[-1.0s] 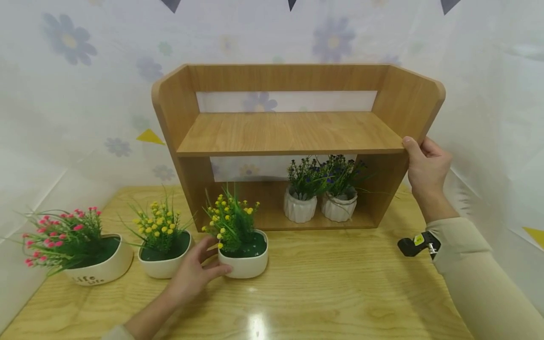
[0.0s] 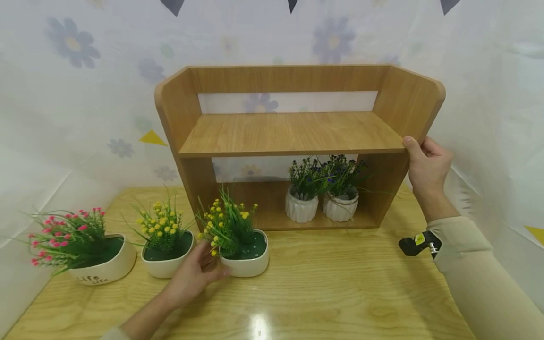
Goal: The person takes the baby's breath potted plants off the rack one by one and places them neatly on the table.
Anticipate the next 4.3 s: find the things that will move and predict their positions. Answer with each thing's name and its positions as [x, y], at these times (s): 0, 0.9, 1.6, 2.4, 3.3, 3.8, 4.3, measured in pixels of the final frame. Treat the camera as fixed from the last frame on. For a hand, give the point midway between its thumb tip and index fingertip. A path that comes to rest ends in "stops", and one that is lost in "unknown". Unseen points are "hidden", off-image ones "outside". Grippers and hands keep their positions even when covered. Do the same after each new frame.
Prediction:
left hand: [228, 251] [214, 276] [214, 265] [198, 188] [163, 133] [182, 127] [188, 128]

